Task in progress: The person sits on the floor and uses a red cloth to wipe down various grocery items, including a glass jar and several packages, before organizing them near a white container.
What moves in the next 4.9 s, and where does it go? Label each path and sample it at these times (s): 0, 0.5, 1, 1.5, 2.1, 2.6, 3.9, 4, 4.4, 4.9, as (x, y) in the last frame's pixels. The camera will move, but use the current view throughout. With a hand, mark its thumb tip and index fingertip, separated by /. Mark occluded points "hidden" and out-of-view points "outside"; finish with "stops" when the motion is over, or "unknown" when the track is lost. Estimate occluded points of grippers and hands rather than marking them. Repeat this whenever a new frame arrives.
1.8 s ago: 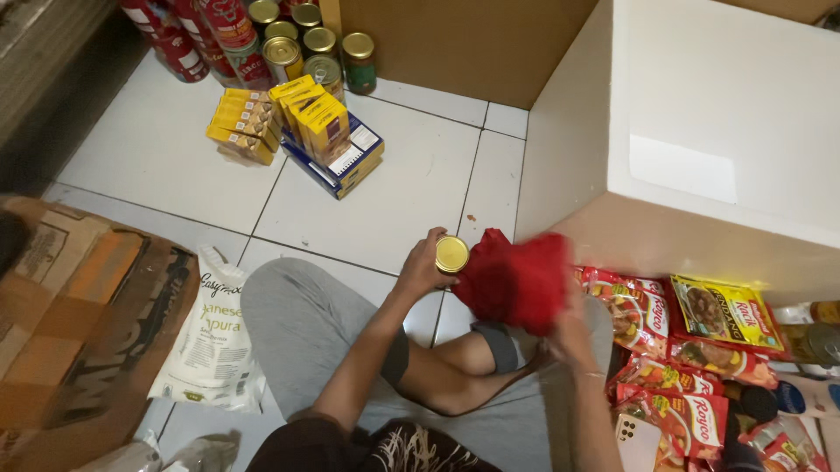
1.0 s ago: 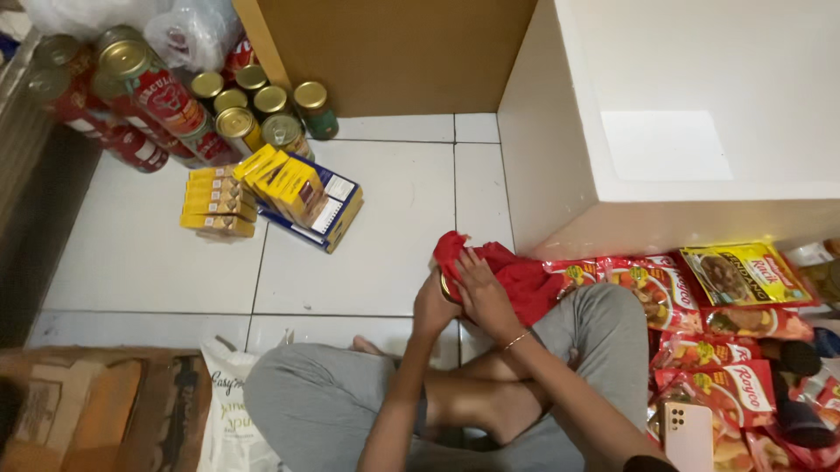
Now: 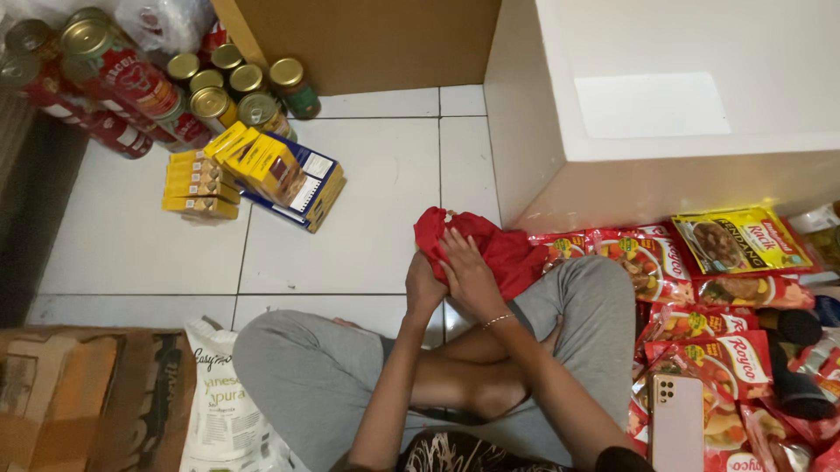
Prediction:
glass sauce jar with green label and gold lid: (435, 256) (439, 256) (433, 263) (428, 262) (421, 266) (427, 263) (427, 267) (429, 269) stops
red cloth: (482, 254) (507, 260) (491, 258) (486, 256) (486, 260) (484, 251) (481, 254) (482, 259) (483, 267) (487, 259)
left hand: (467, 269)/(446, 250) (462, 284)/(428, 245) (432, 259)/(434, 244) (417, 249)/(437, 247) (400, 249)/(428, 245) (404, 245)/(432, 240) (405, 243)/(440, 244) (405, 243)/(439, 245) (410, 246)/(444, 249) (440, 267)/(443, 250)
right hand: (436, 266)/(432, 242) (554, 243)/(545, 242) (468, 286)/(514, 256) (449, 254)/(444, 270) (450, 261)/(444, 278) (452, 258)/(443, 251) (447, 280)/(445, 271) (456, 268)/(449, 260) (446, 304)/(448, 290) (463, 267)/(459, 266)

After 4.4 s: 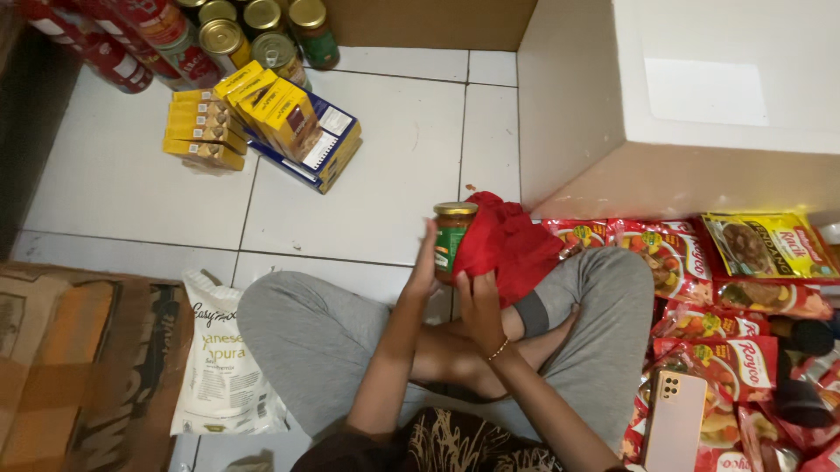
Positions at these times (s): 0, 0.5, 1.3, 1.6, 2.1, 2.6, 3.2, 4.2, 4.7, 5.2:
glass sauce jar with green label and gold lid: (451, 241) (457, 243) (438, 246) (434, 237) (435, 242) (444, 229) (448, 230) (450, 223) stops
red cloth: (505, 246) (510, 238) (506, 243) (503, 246) (504, 251) (501, 249) (501, 248) (498, 233) (544, 247) (509, 247)
left hand: (435, 218)/(467, 224) (465, 242)/(467, 225) (412, 215)/(460, 210) (407, 210)/(456, 205) (411, 219)/(455, 212) (447, 219)/(435, 208) (475, 235)/(446, 208) (476, 246)/(460, 207) (472, 246)/(440, 205) (474, 251)/(446, 207)
right hand: (463, 281)/(466, 266) (484, 244)/(478, 243) (477, 264)/(464, 263) (469, 287)/(473, 304) (479, 286)/(475, 278) (461, 289)/(486, 265) (520, 258)/(508, 265) (470, 243)/(477, 240) (644, 254)/(623, 241) (536, 253)/(526, 255)

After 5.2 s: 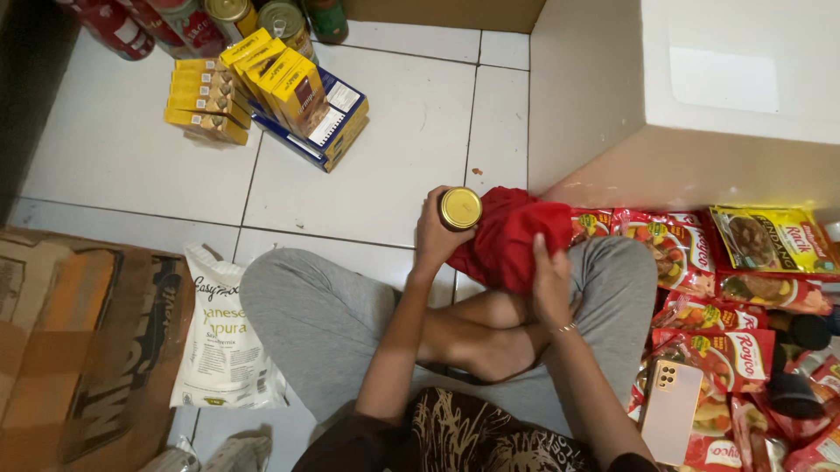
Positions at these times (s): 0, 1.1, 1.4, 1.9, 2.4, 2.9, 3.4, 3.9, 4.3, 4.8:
glass sauce jar with green label and gold lid: (459, 211) (439, 207) (437, 212) (441, 213) (445, 214) (450, 215) (450, 224) (445, 226) (445, 232) (411, 217)
red cloth: (513, 237) (499, 220) (498, 219) (491, 219) (485, 222) (542, 242) (510, 233) (505, 235) (504, 230) (485, 229)
left hand: (478, 240)/(452, 195) (460, 229)/(437, 200) (464, 233)/(439, 200) (472, 232)/(449, 199) (486, 237)/(463, 191) (450, 207)/(439, 197) (459, 227)/(453, 191) (456, 215)/(452, 197) (455, 216)/(456, 201) (398, 202)/(410, 195)
right hand: (541, 244)/(530, 246) (467, 226)/(473, 242) (469, 203)/(471, 206) (426, 205)/(436, 201) (468, 237)/(469, 237) (596, 269)/(583, 255) (476, 216)/(463, 222) (473, 235)/(486, 236) (473, 239)/(485, 230) (682, 399)/(727, 413)

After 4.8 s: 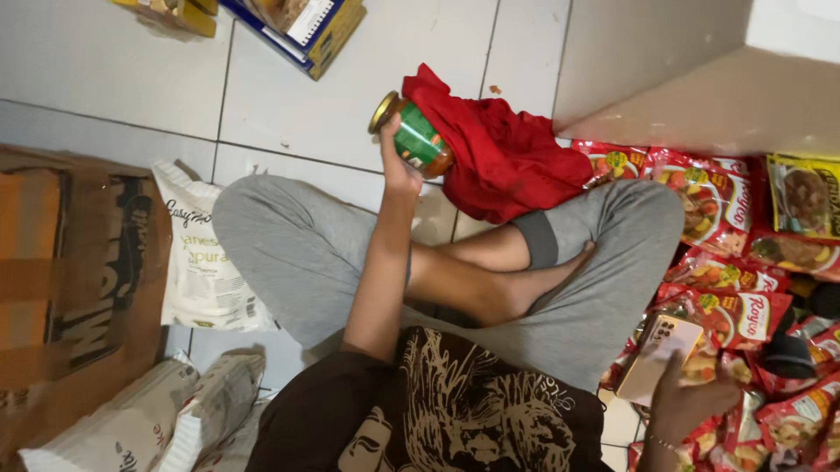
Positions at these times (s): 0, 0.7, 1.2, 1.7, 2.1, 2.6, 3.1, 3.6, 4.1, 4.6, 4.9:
glass sauce jar with green label and gold lid: (413, 136) (410, 139) (409, 140) (411, 141) (413, 141) (412, 145) (411, 146) (441, 145) (454, 158) (422, 138) (430, 158)
smartphone with pink case: (660, 359) (664, 349) (674, 361) (665, 359) (667, 357) (664, 358) (662, 359) (686, 355) stops
left hand: (399, 118)/(415, 108) (396, 119)/(409, 115) (395, 115)/(408, 109) (400, 119)/(409, 114) (403, 120)/(413, 114) (405, 119)/(410, 113) (405, 123)/(409, 120) (443, 125)/(436, 109) (473, 140)/(462, 119) (436, 137)/(443, 123) (420, 129)/(431, 119)
right hand: (680, 352)/(723, 369) (669, 370)/(689, 361) (702, 386)/(687, 367) (706, 378)/(680, 375) (692, 380)/(708, 362) (695, 379)/(710, 359) (699, 386)/(743, 372) (525, 226)/(558, 182) (497, 165)/(519, 136) (439, 163)/(441, 145) (470, 147)/(475, 134)

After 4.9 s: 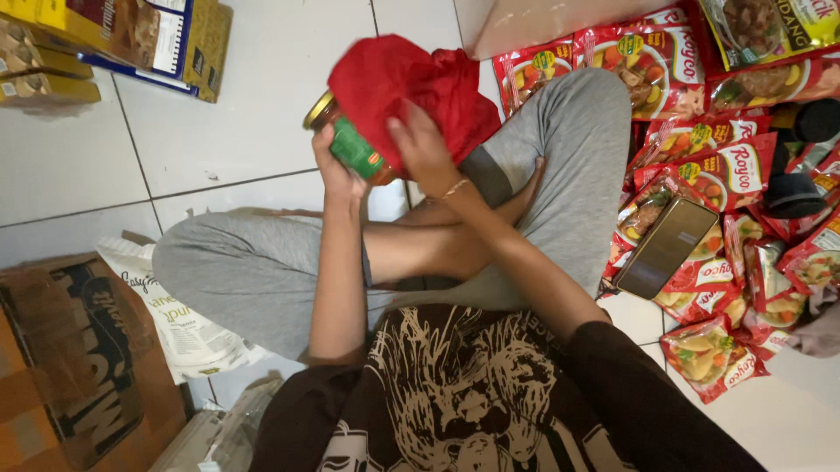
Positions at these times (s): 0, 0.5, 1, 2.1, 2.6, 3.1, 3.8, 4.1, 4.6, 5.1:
glass sauce jar with green label and gold lid: (349, 142) (318, 127) (320, 130) (326, 132) (326, 131) (327, 131) (330, 130) (336, 126) (362, 120) hidden
left hand: (323, 117)/(334, 101) (283, 128)/(302, 106) (285, 127)/(301, 107) (294, 124)/(312, 106) (295, 124)/(313, 105) (296, 123)/(313, 104) (304, 119)/(318, 104) (313, 116)/(324, 100) (399, 118)/(352, 87) (420, 148)/(369, 84)
right hand: (377, 115)/(382, 98) (693, 226)/(757, 227) (633, 255)/(718, 261) (635, 259)/(710, 246) (638, 261)/(706, 244) (636, 260)/(717, 247) (639, 252)/(729, 254) (661, 224)/(718, 215) (423, 160)/(413, 118) (394, 150)/(379, 102)

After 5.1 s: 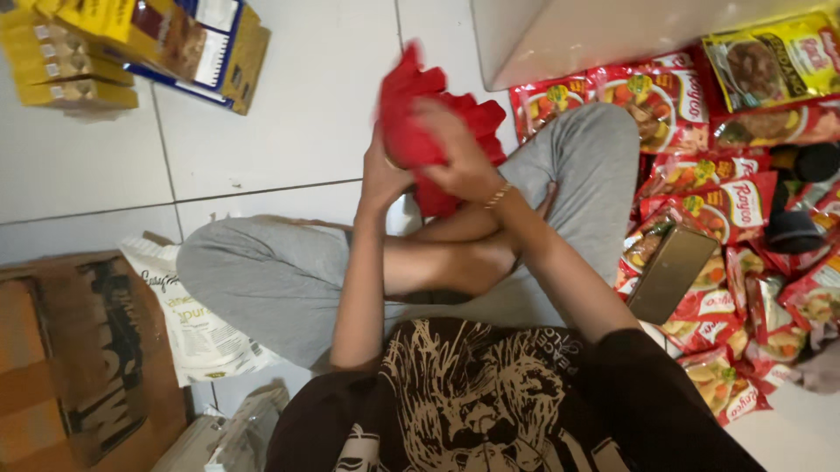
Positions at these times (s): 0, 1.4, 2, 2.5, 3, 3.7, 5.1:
glass sauce jar with green label and gold lid: hidden (410, 141) (414, 151) (422, 152) (402, 162) (406, 166) (407, 149)
red cloth: (433, 128) (460, 137) (460, 137) (468, 116) (438, 119) (438, 111) (413, 97)
left hand: (443, 170)/(399, 108) (436, 166)/(391, 111) (441, 172)/(404, 118) (440, 191)/(394, 134) (436, 183)/(403, 142) (416, 188)/(398, 156) (425, 171)/(389, 132)
right hand: (418, 170)/(409, 124) (575, 215)/(583, 184) (573, 216)/(599, 190) (470, 124)/(473, 117) (400, 123)/(398, 137) (411, 130)/(398, 122) (411, 99)/(399, 101)

